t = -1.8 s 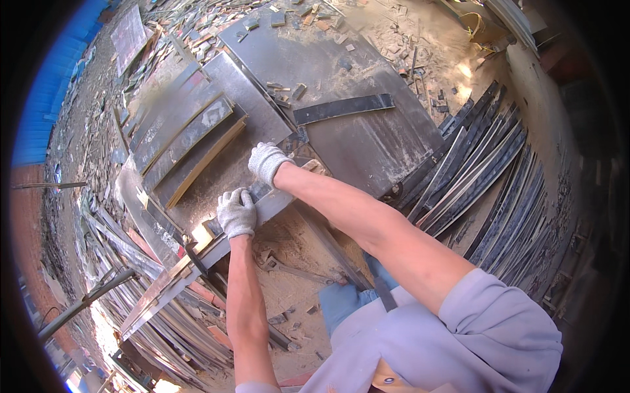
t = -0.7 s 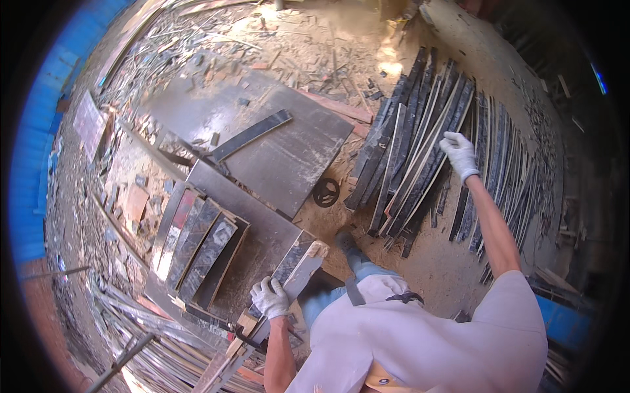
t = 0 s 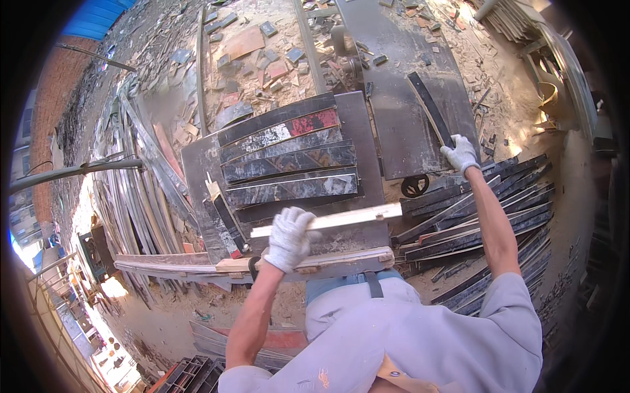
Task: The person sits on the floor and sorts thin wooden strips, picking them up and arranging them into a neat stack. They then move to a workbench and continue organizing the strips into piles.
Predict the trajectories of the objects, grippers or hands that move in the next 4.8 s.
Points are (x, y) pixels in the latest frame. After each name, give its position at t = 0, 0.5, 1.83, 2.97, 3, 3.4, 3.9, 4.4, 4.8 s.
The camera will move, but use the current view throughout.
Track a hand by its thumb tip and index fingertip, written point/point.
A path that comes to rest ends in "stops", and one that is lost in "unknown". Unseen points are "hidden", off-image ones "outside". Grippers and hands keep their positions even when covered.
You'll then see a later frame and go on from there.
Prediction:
dark laminated strip with pale edge: (330, 220) (287, 120) (310, 209) stops
long black laminated strip: (432, 111) (414, 199) (389, 226) (370, 223) (373, 222) (424, 280) hidden hidden hidden
short black cut strip: hidden hidden hidden (436, 172) (439, 183) (430, 277) hidden hidden hidden
black strip with white patch: (228, 218) (228, 218) (228, 218) (228, 218) (228, 218) (228, 218) (228, 218) (247, 244) (238, 247)
worn strip with red end: (228, 239) (228, 239) (228, 239) (228, 239) (228, 239) (228, 239) (228, 239) (236, 252) (232, 255)
sliding saw table with fence: (290, 182) (290, 182) (287, 164) (291, 161) (295, 159) (304, 221) stops
left hand: (322, 236)/(312, 218) (259, 130)/(258, 117) (360, 253)/(357, 223) (372, 237)/(357, 217) (368, 232)/(355, 217) (414, 284)/(415, 278) (317, 302)/(289, 294) (276, 263)/(235, 265) (254, 267)/(247, 262)
right hand: (442, 149)/(453, 136) (441, 234)/(438, 216) (430, 222)/(422, 211) (440, 186)/(437, 180) (440, 198)/(436, 191) (425, 300)/(422, 291) (540, 346)/(540, 340) (488, 305)/(483, 299) (461, 298)/(455, 291)

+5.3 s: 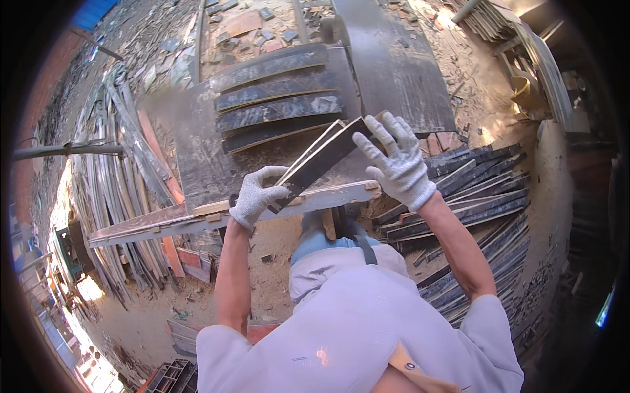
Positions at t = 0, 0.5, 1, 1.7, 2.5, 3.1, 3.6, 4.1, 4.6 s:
black strip with white patch: (320, 163) (378, 168) (390, 169) (394, 165) (401, 160) (412, 187) (292, 163) (360, 170) (365, 172)
worn strip with red end: (308, 157) (322, 181) (295, 161) (295, 161) (295, 161) (295, 161) (280, 169) (352, 173) (356, 175)
small black and white offcut: hidden hidden hidden hidden (364, 163) (330, 145) hidden hidden hidden
sliding saw table with fence: (266, 133) (266, 133) (266, 133) (279, 123) (275, 120) (278, 128) (278, 128) (278, 128) (283, 124)
left hand: (288, 191)/(289, 172) (294, 184)/(298, 171) (355, 211)/(349, 168) (358, 189)/(360, 162) (359, 191)/(356, 156) (325, 149)/(321, 149) (259, 172)/(246, 168) (344, 175)/(328, 162) (336, 179)/(339, 166)
right hand: (374, 170)/(357, 136) (418, 172)/(413, 155) (420, 173)/(415, 157) (426, 165)/(417, 149) (420, 182)/(423, 163) (421, 214)/(427, 195) (320, 153)/(308, 141) (389, 173)/(384, 162) (392, 173)/(385, 157)

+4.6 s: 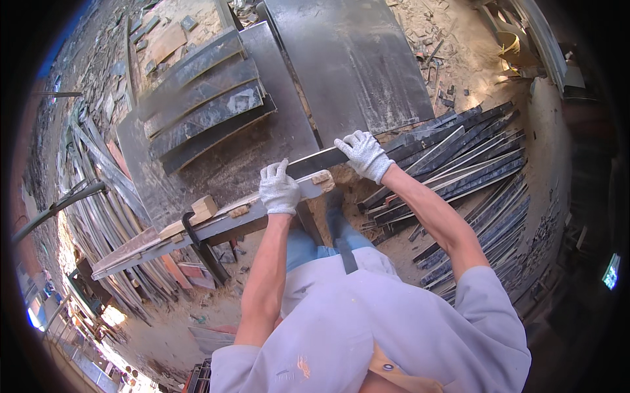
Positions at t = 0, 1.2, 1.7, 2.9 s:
black strip with white patch: (316, 162) (310, 150) (299, 154) (419, 269)
worn strip with red end: (310, 166) (305, 150) (295, 155) (404, 259)
bunch of short plywood offcuts: hidden (338, 139) (447, 123) hidden
sliding saw table with fence: (217, 133) (222, 135) (218, 139) (296, 251)
left hand: (286, 176)/(286, 161) (279, 159)/(280, 151) (289, 163)/(279, 154) (440, 250)/(445, 219)
right hand: (349, 157)/(337, 140) (345, 145)/(339, 125) (471, 137)/(444, 115) (422, 289)/(407, 272)

